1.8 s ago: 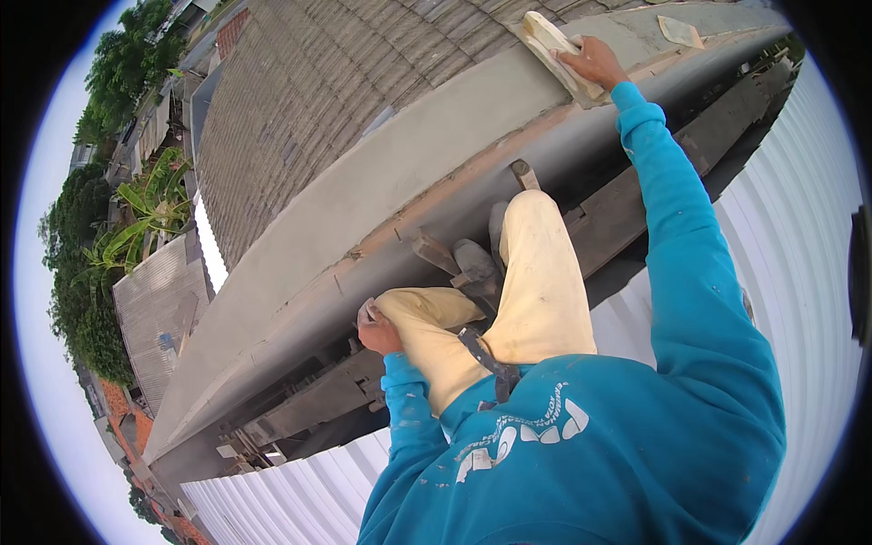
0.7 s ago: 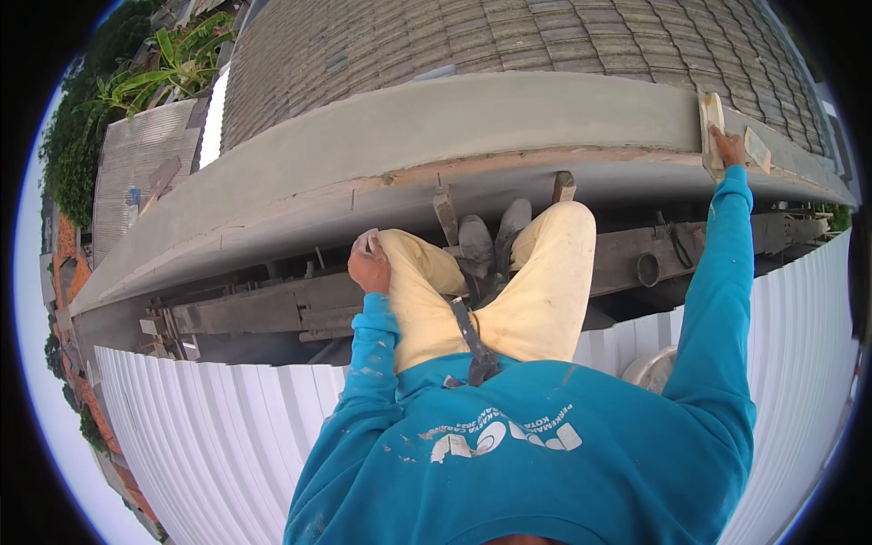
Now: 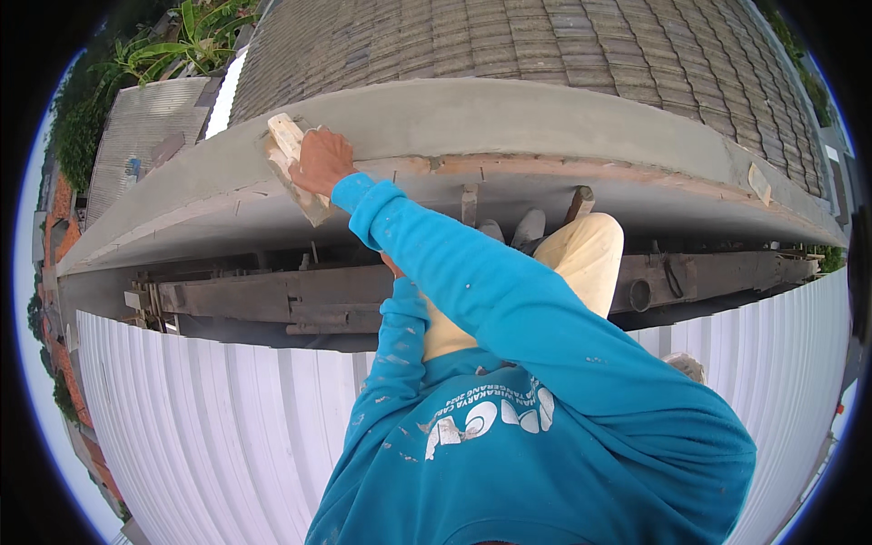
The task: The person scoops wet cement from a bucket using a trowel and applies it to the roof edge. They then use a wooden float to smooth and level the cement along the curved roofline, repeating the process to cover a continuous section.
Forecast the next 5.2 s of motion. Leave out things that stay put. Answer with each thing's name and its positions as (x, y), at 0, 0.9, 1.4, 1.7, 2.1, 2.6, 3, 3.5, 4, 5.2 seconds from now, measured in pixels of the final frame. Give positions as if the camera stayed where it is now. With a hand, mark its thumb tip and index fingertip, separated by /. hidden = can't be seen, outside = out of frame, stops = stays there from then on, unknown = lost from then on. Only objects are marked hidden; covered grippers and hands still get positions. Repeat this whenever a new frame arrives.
wooden plastering float: (298, 166) (471, 198) (238, 209) (183, 182) (275, 143) (549, 133) (407, 103) (430, 118) (511, 97) (202, 170)
left hand: (405, 225)/(406, 221) (444, 234)/(461, 223) (233, 233)/(251, 220) (183, 190)/(181, 207) (279, 151)/(256, 164) (554, 146)/(523, 136) (412, 111)/(384, 121) (431, 127)/(398, 132) (510, 117)/(476, 115) (202, 175)/(197, 194)
right hand: (294, 162)/(317, 152) (498, 192)/(470, 190) (462, 220)/(438, 221) (542, 244)/(521, 240) (528, 244)/(509, 238) (513, 247)/(499, 236) (517, 245)/(507, 236) (505, 247)/(494, 236) (514, 248)/(507, 236) (514, 254)/(510, 244)

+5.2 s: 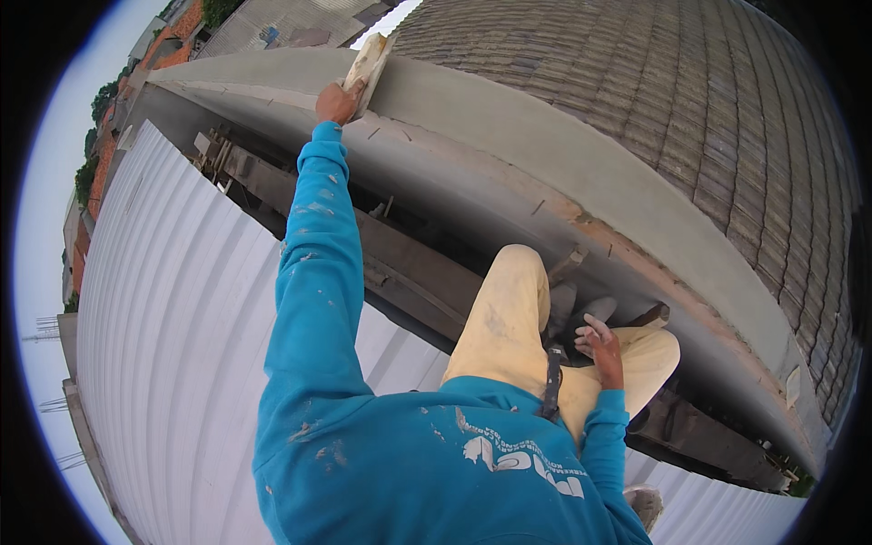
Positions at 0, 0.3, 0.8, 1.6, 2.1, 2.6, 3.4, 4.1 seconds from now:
wooden plastering float: (365, 75) (424, 87) (654, 205) (650, 203) (590, 149) (346, 74) (439, 87) (665, 222)
left hand: (364, 80)/(346, 92) (422, 93)/(399, 97) (646, 223)/(623, 202) (643, 222)/(621, 206) (582, 160)/(553, 151) (341, 71)/(337, 85) (439, 87)/(415, 99) (664, 229)/(637, 215)
right hand: (588, 329)/(587, 317) (586, 327)/(585, 316) (578, 323)/(578, 308) (570, 325)/(573, 310) (575, 325)/(576, 311) (576, 331)/(578, 316) (568, 328)/(571, 312) (562, 315)/(563, 299)

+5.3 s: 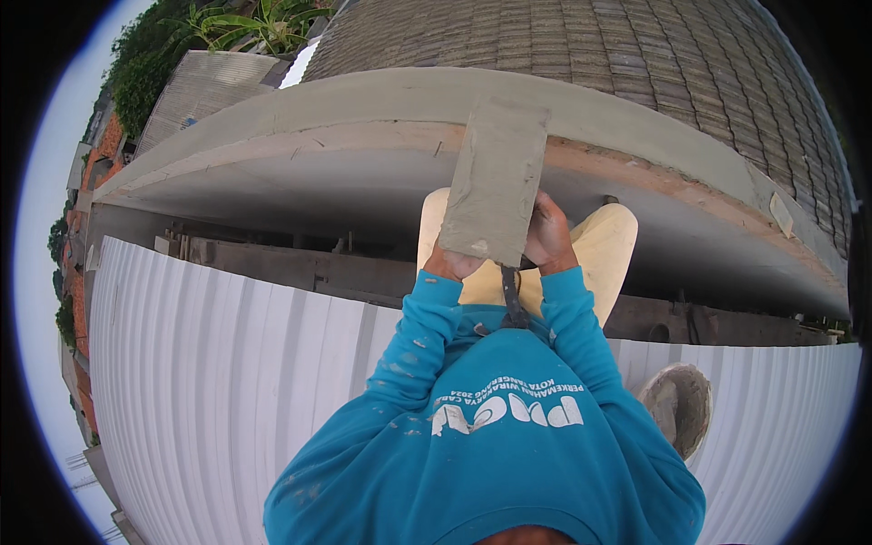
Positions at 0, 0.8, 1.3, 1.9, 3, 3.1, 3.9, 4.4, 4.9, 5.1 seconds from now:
wooden plastering float: (496, 180) (561, 219) (565, 222) (583, 228) (677, 390) (676, 392) (664, 417) (653, 273) (343, 145) (264, 159)
metal trowel with wooden handle: hidden (669, 440) (669, 440) (665, 438) (693, 461) (691, 460) (665, 470) (660, 431) hidden hidden
left hand: (467, 206)/(488, 193) (531, 231)/(554, 236) (527, 232)/(550, 228) (539, 228)/(561, 226) (677, 374)/(679, 382) (678, 377)/(680, 386) (661, 388)/(662, 401) (610, 262)/(628, 267) (323, 161)/(343, 151) (260, 154)/(257, 163)
right hand: (534, 187)/(504, 177) (582, 230)/(563, 216) (655, 297)/(657, 284) (652, 455)/(667, 453) (654, 482)/(663, 489) (649, 481)/(659, 489) (637, 476)/(649, 480) (674, 448)/(689, 448) (625, 269)/(629, 260) (605, 235)/(608, 224)

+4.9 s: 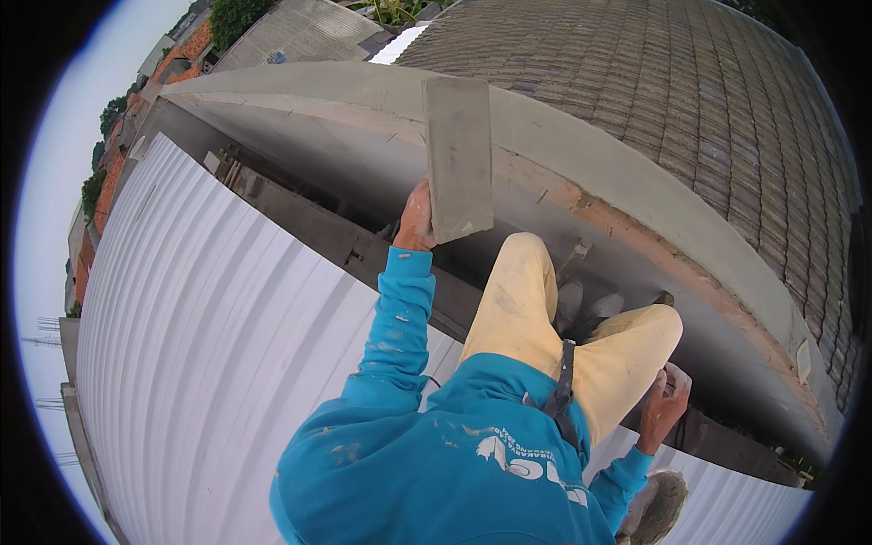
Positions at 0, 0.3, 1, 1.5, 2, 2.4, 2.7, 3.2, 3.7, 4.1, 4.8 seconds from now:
wooden plastering float: (459, 158) (363, 132) (366, 92) (406, 119) (386, 120) (385, 107) (356, 99) (385, 107) (374, 112) (389, 109) (394, 93)
left hand: (434, 167)/(455, 163) (363, 126)/(354, 132) (370, 92)/(351, 82) (407, 111)/(388, 91) (389, 105)/(371, 85) (383, 100)/(368, 80) (369, 96)/(351, 80) (379, 104)/(366, 84) (375, 101)/(360, 83) (385, 100)/(372, 79) (392, 89)/(378, 72)
right hand: (665, 378)/(670, 371) (658, 338)/(664, 329) (653, 339)/(660, 332) stops

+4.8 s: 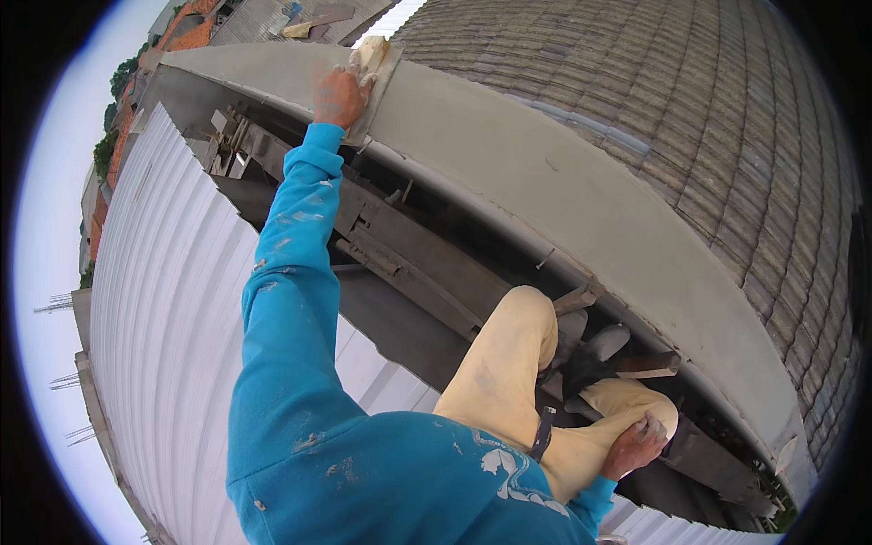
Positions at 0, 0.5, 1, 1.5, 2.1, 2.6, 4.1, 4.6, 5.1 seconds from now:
wooden plastering float: (368, 86) (390, 109) (382, 114) (336, 88) (330, 79) (375, 87) (387, 151) (475, 218) (370, 102)
left hand: (365, 81)/(347, 59) (386, 94)/(369, 65) (376, 101)/(357, 74) (338, 84)/(320, 63) (335, 73)/(316, 55) (383, 84)/(365, 57) (390, 140)/(373, 103) (475, 219)/(472, 168) (383, 98)/(359, 88)

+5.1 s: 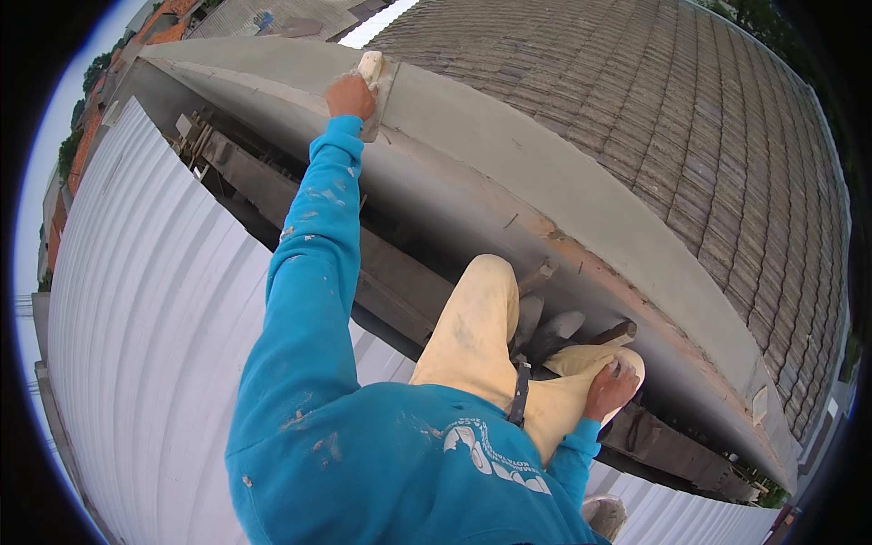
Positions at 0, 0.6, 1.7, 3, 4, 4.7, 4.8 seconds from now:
wooden plastering float: (372, 93) (518, 141) (444, 105) (399, 96) (682, 280) (570, 190) (629, 252)
left hand: (384, 91)/(365, 80) (521, 142)/(510, 112) (455, 102)/(437, 82) (407, 90)/(383, 85) (672, 278)/(681, 243) (585, 193)/(563, 180) (640, 255)/(626, 243)

